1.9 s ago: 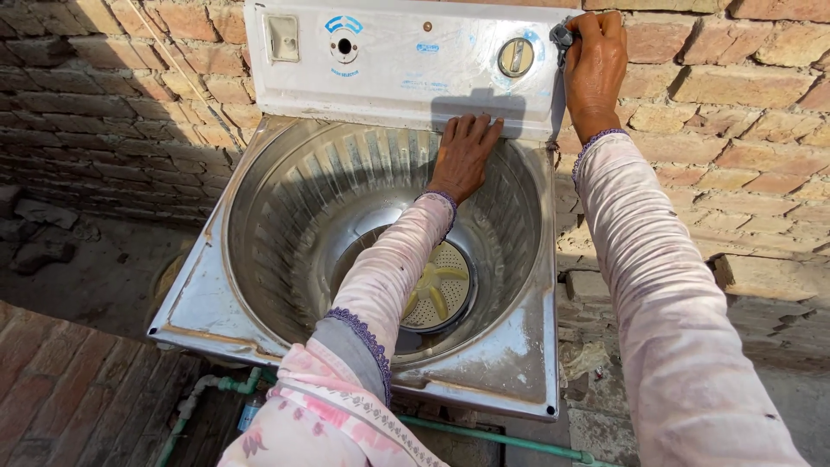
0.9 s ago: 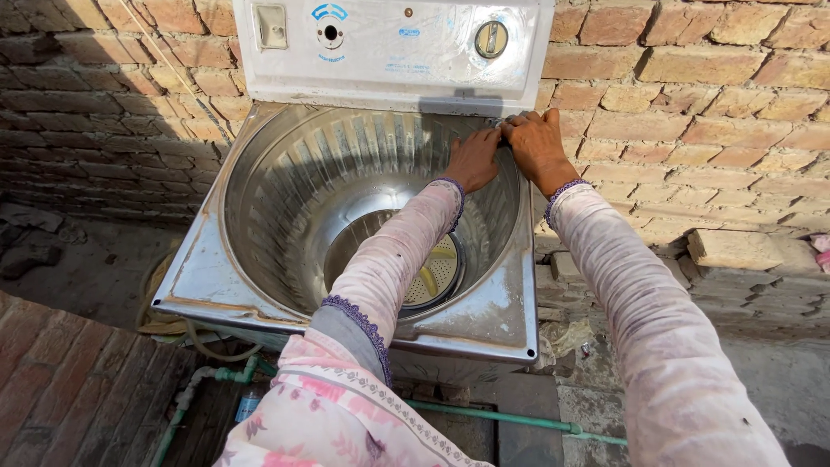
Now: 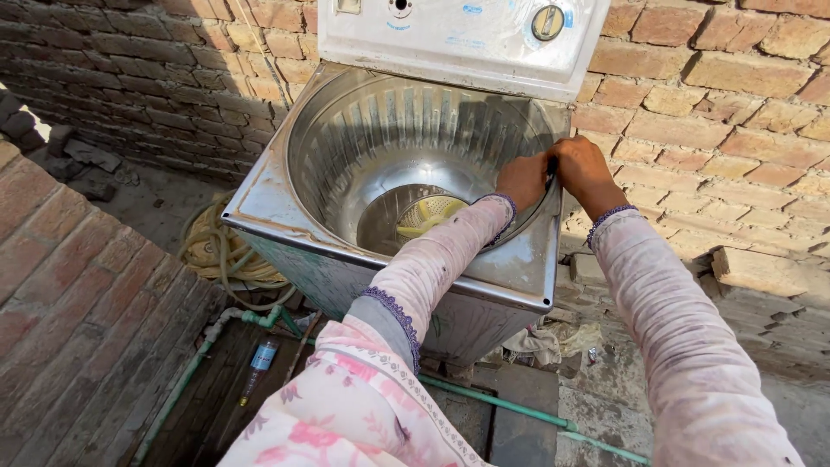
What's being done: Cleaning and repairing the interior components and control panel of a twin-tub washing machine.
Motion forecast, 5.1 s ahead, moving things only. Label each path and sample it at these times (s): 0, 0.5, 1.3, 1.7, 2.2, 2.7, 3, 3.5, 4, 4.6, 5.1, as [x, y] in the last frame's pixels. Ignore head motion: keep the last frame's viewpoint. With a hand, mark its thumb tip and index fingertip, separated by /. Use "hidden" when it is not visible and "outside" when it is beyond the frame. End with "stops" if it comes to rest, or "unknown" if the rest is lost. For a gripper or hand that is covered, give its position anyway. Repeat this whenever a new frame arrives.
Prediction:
small dark blue and grey rag: [551, 165] [511, 223] [478, 256] hidden hidden hidden [260, 193] [282, 157] [304, 148] [348, 102] [366, 94]
left hand: [545, 172]/[542, 168] [494, 221]/[496, 222] [446, 309]/[463, 273] [378, 315]/[383, 268] [269, 271]/[269, 232] [246, 215]/[247, 186] [256, 208]/[255, 178] [279, 171]/[275, 143] [290, 138]/[292, 136] [325, 133]/[332, 110] [325, 144]/[339, 120]
right hand: [559, 163]/[547, 160] [531, 225]/[511, 223] [464, 321]/[477, 271] [392, 319]/[398, 265] [291, 282]/[283, 229] [257, 218]/[258, 183] [259, 194]/[258, 181] [281, 159]/[272, 148] [305, 146]/[306, 135] [347, 111]/[358, 97] [348, 95]/[376, 82]

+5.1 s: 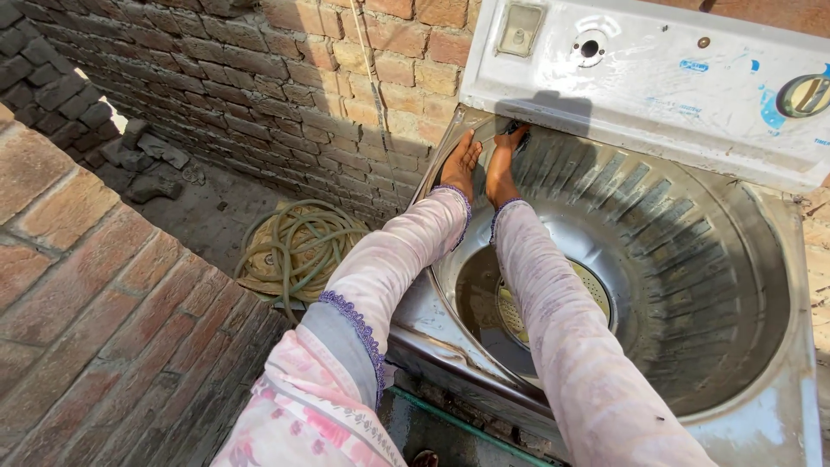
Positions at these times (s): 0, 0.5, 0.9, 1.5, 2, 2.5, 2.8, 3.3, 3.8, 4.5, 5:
small dark blue and grey rag: [515, 134] [510, 188] [504, 245] [493, 364] [611, 418] [736, 413] [735, 423] [746, 379] hidden hidden hidden
left hand: [457, 190]/[476, 162] [462, 170]/[460, 166] [444, 195]/[442, 193] [478, 360]/[479, 346] [576, 424]/[588, 404] [695, 403]/[725, 375] [696, 449]/[756, 417] [728, 375]/[777, 357] [749, 324]/[784, 296] [765, 290]/[789, 275] [764, 255]/[780, 235]
right hand: [496, 134]/[525, 120] [477, 155]/[457, 154] [448, 220]/[429, 202] [506, 375]/[481, 341] [627, 420]/[602, 407] [795, 438]/[737, 402] outside/[750, 446] [746, 408]/[754, 360] [756, 334]/[755, 292] [780, 313]/[761, 272] [766, 261]/[748, 234]

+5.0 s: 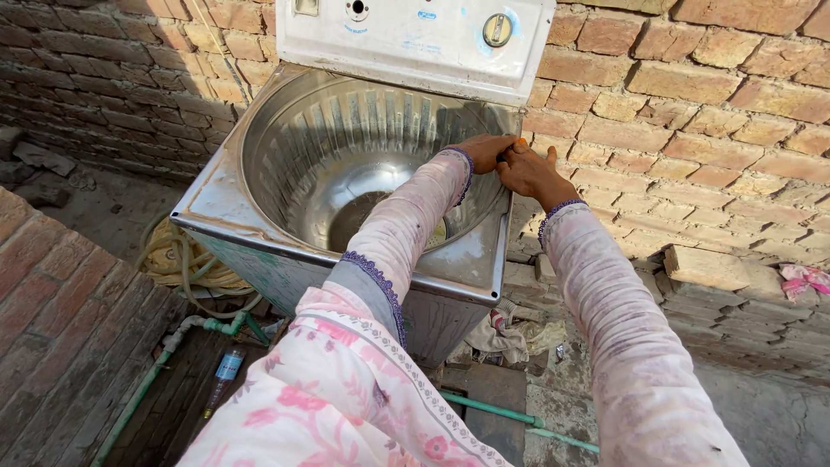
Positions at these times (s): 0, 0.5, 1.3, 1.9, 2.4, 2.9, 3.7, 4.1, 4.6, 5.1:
small dark blue and grey rag: hidden [514, 129] [479, 87] [493, 178] [453, 236] [457, 257] [465, 246] [425, 262] [295, 249] [241, 211]
left hand: [503, 161]/[515, 146] [498, 160]/[510, 127] [459, 138]/[464, 98] [474, 187]/[490, 177] [438, 225]/[449, 227] [427, 239]/[451, 230] [442, 278]/[458, 251] [405, 278]/[422, 249] [283, 261]/[296, 230] [231, 213]/[237, 186]
right hand: [500, 164]/[499, 150] [501, 149]/[501, 137] [492, 90]/[484, 78] [500, 167]/[490, 166] [469, 240]/[460, 228] [477, 251]/[465, 242] [467, 285]/[467, 247] [420, 290]/[433, 246] [303, 273]/[305, 231] [225, 200]/[234, 188]

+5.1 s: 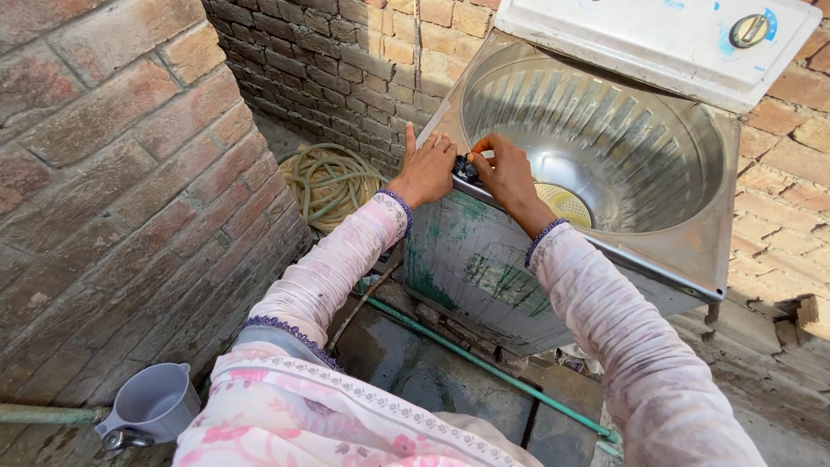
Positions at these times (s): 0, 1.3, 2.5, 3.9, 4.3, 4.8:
small dark blue and grey rag: [466, 169] [446, 151] [457, 150] [691, 245] [710, 229] [731, 245]
left hand: [445, 169]/[452, 143] [437, 173]/[440, 173] [451, 176]/[449, 175] [667, 269]/[688, 254] [695, 252]/[704, 241] [709, 265]/[708, 260]
right hand: [475, 155]/[479, 146] [462, 196]/[457, 169] [470, 195]/[463, 170] [707, 303]/[702, 273] [711, 277]/[721, 245] [739, 265]/[718, 257]

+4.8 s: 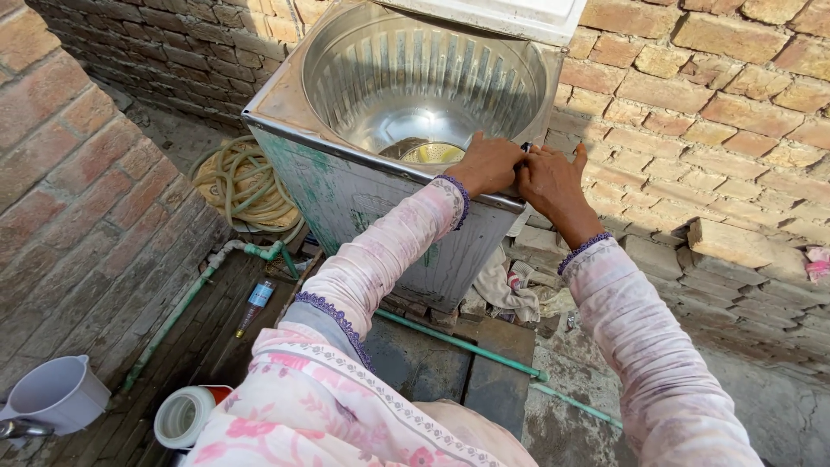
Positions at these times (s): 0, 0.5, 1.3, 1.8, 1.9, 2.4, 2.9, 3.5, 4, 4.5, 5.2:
small dark blue and grey rag: [524, 152] [511, 146] [510, 143] [483, 178] [474, 180] [428, 175] [363, 172] [288, 149] [237, 125] [275, 140] [417, 194]
left hand: [509, 173]/[514, 170] [507, 170]/[512, 149] [515, 170]/[516, 152] [477, 210]/[485, 193] [467, 213]/[477, 196] [414, 215]/[430, 184] [355, 222]/[363, 183] [308, 196]/[295, 158] [274, 166]/[251, 133] [304, 181]/[288, 147] [423, 245]/[422, 204]
right hand: [527, 167]/[519, 166] [522, 171]/[520, 145] [527, 170]/[527, 144] [500, 216]/[500, 184] [489, 221]/[490, 190] [433, 202]/[435, 182] [369, 190]/[364, 182] [304, 176]/[291, 153] [253, 158]/[243, 136] [289, 169]/[278, 145] [427, 226]/[419, 202]

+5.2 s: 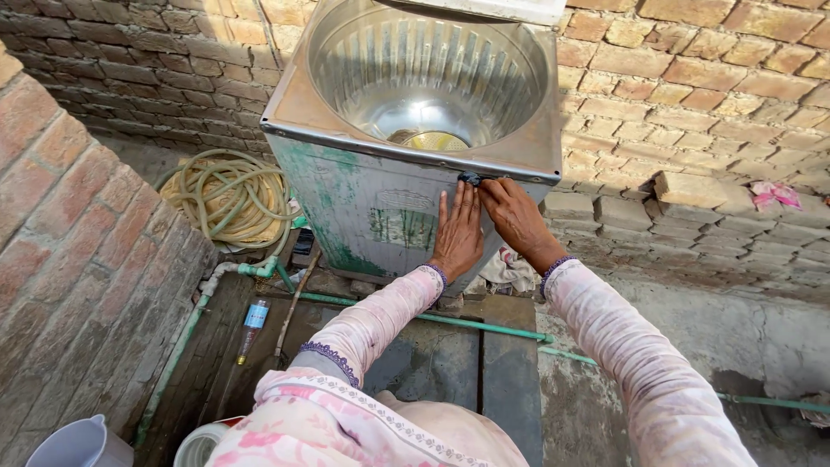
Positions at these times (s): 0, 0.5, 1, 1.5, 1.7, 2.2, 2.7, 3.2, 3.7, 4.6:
small dark blue and grey rag: [471, 179] [527, 188] [566, 157] [537, 134] [533, 119] [530, 135] [523, 134] [516, 159] [541, 130] [523, 106]
left hand: [477, 228]/[473, 189] [514, 242]/[522, 202] [538, 216]/[561, 173] [538, 167]/[537, 138] [533, 150]/[533, 125] [528, 165]/[526, 149] [522, 163]/[521, 139] [510, 188]/[510, 164] [539, 162]/[539, 137] [531, 134]/[524, 120]
right hand: [491, 207]/[480, 186] [541, 218]/[530, 199] [572, 184]/[573, 170] [553, 164]/[550, 136] [550, 145]/[546, 120] [541, 166]/[535, 139] [533, 167]/[529, 136] [522, 195]/[524, 162] [551, 164]/[550, 136] [544, 135]/[528, 108]

